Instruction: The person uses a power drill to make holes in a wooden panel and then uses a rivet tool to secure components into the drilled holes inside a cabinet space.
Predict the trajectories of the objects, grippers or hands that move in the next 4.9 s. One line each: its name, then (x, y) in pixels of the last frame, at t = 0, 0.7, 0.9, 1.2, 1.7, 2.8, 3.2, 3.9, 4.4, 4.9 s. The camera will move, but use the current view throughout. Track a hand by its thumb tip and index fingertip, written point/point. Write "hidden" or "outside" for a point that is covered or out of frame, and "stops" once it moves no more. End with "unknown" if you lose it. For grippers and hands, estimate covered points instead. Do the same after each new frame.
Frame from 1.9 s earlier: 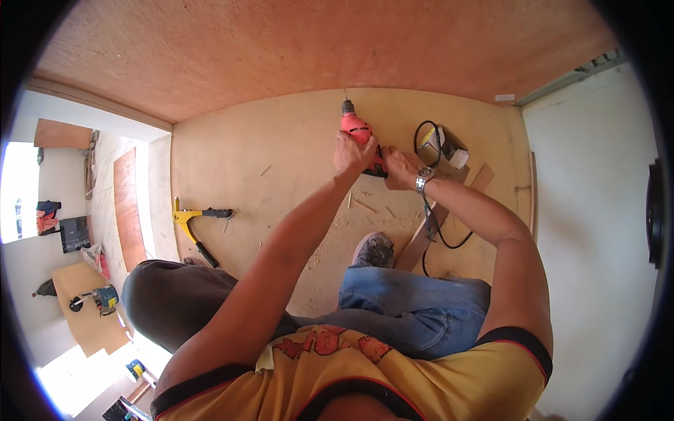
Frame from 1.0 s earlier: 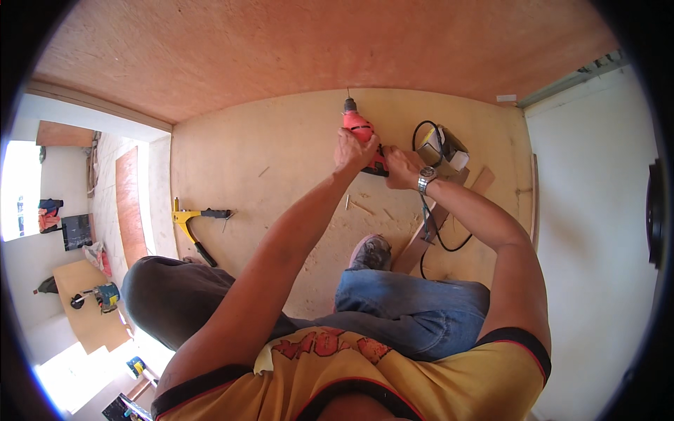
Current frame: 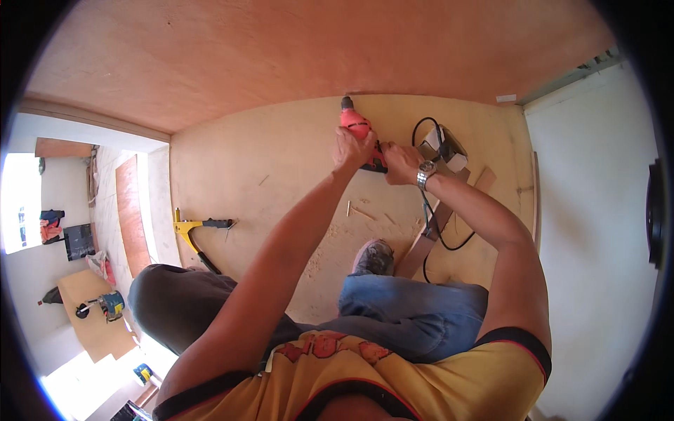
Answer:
red corded power drill: (356, 126) (358, 166) (355, 166) (353, 169) (364, 166) (358, 165) (359, 167) (384, 163) (389, 159) (389, 158)
small open cardboard box: (444, 149) (444, 149) (444, 149) (444, 149) (444, 149) (440, 165) (468, 183) stops
left hand: (373, 134)/(346, 134) (368, 174)/(342, 169) (369, 176)/(341, 169) (369, 178)/(340, 172) (378, 179)/(353, 171) (371, 176)/(347, 170) (378, 176)/(349, 174) (399, 175)/(371, 168) (405, 168)/(376, 163) (405, 168)/(376, 162)
right hand: (393, 169)/(388, 152) (421, 168)/(423, 151) (441, 165)/(447, 152) (430, 124)/(441, 123) (399, 109)/(404, 104) (454, 177)/(447, 147) (482, 194)/(478, 165) (399, 209)/(401, 164) (414, 197)/(412, 166) (415, 195)/(413, 163)

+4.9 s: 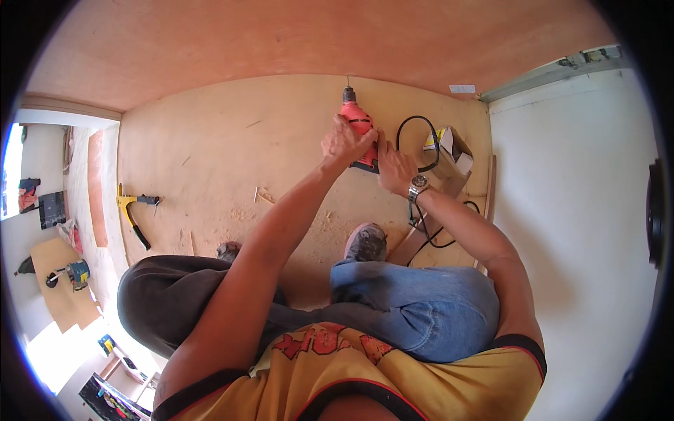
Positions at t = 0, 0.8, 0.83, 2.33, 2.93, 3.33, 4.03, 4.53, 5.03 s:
red corded power drill: (357, 120) (354, 119) (354, 119) (352, 117) (354, 108) (352, 111) (359, 151) (463, 135) (410, 151)
left hand: (375, 132)/(341, 125) (371, 131)/(337, 125) (372, 131)/(338, 124) (374, 129)/(336, 120) (372, 119)/(338, 111) (370, 122)/(336, 115) (355, 131)/(366, 139) (414, 94)/(418, 89) (431, 83)/(447, 85)
right hand: (385, 165)/(384, 128) (380, 166)/(380, 129) (380, 166)/(380, 128) (376, 164)/(377, 136) (380, 153)/(378, 129) (381, 157)/(379, 127) (378, 194)/(384, 146) (439, 191)/(449, 151) (395, 180)/(392, 159)

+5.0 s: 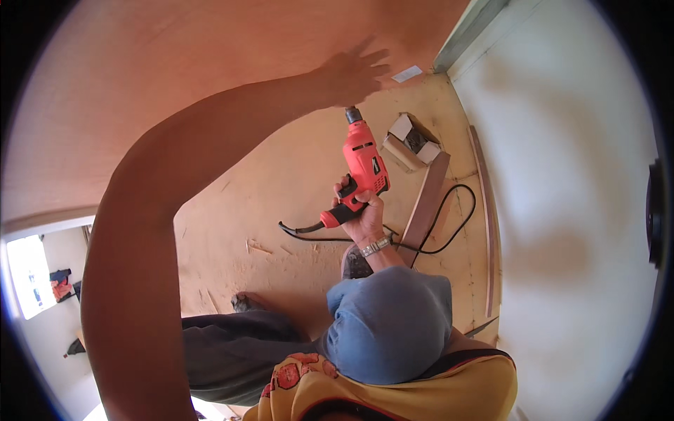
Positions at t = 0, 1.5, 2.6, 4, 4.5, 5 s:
red corded power drill: (363, 160) hidden (369, 144) (387, 150) (395, 136) (392, 133)
left hand: (352, 84)/(372, 77) (341, 67)/(362, 56) (351, 69)/(374, 56) (325, 77)/(344, 67) (289, 93)/(314, 75) (283, 96)/(312, 75)

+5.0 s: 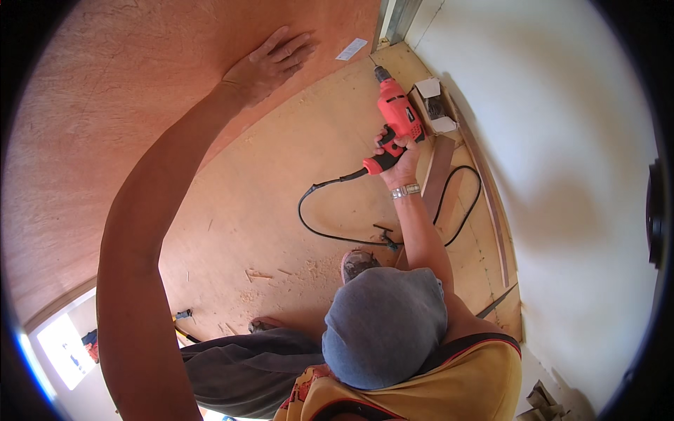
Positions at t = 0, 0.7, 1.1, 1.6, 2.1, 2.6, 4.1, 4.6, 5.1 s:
left hand: (275, 85)/(305, 57) (278, 79)/(304, 57) (279, 81)/(304, 57) (277, 77)/(304, 55) (283, 73)/(307, 52) stops

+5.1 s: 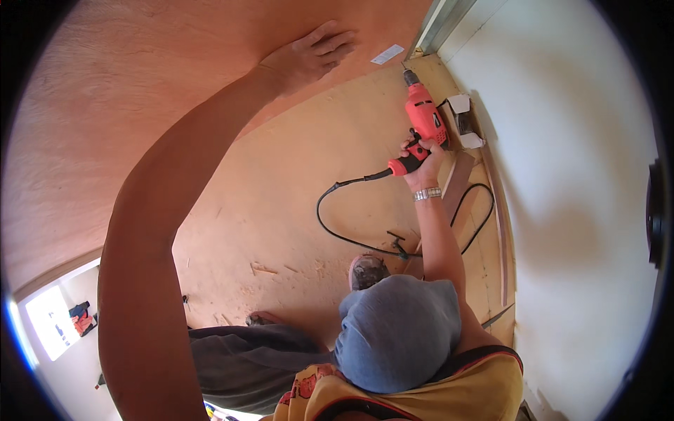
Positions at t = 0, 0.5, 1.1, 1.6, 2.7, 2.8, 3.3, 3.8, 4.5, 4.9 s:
red corded power drill: (424, 116) (425, 114) (410, 144) (305, 207) (230, 228) stops
yellow hand rivet tool with black grips: (168, 307) (168, 307) (168, 307) (168, 307) (168, 307) (168, 307) (168, 307) (154, 301) (341, 170) (395, 166)
left hand: (315, 73)/(338, 58) (315, 74)/(338, 59) (324, 72)/(343, 57) (291, 174)/(311, 149) (219, 229)/(222, 199) (194, 236)/(192, 219) (171, 275)/(179, 283) (144, 279)/(148, 284) (304, 201)/(304, 164) (370, 189)/(370, 157)
right hand: (422, 141)/(414, 132) (420, 136)/(413, 127) (405, 175)/(396, 160) (329, 230)/(312, 225) (342, 252)/(342, 246) (343, 254)/(343, 249) (366, 248)/(369, 241) (458, 127)/(459, 127) (451, 120)/(450, 119) (458, 117)/(455, 115)

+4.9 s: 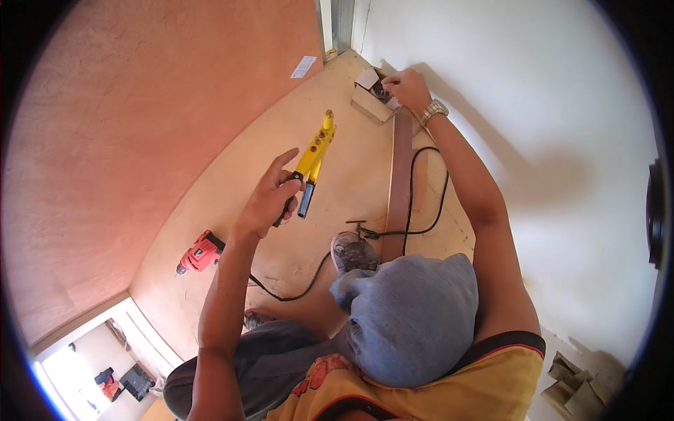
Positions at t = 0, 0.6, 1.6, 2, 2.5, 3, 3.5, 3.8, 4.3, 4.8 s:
yellow hand rivet tool with black grips: (315, 154) (295, 176) (296, 179) (291, 179) (289, 178) (294, 179) (290, 182) (290, 181) (300, 166) (324, 99)
small metal rivet: hidden hidden (319, 127) (321, 149) (325, 144) (316, 132) (308, 142) (308, 141) (302, 118) hidden
left hand: (297, 184)/(295, 154) (290, 207)/(289, 178) (290, 211)/(293, 184) (286, 212)/(289, 185) (285, 211)/(287, 184) (289, 212)/(291, 184) (286, 213)/(289, 187) (285, 212)/(288, 187) (275, 197)/(279, 170) (163, 50)/(183, 27)
right hand: (385, 84)/(384, 83) (394, 78)/(389, 73) (322, 116)/(319, 114) (326, 145)/(321, 140) (324, 140)/(326, 139) (315, 133)/(314, 134) (309, 136)/(308, 136) (309, 136)/(306, 136) (317, 153)/(299, 156) (331, 89)/(326, 99)

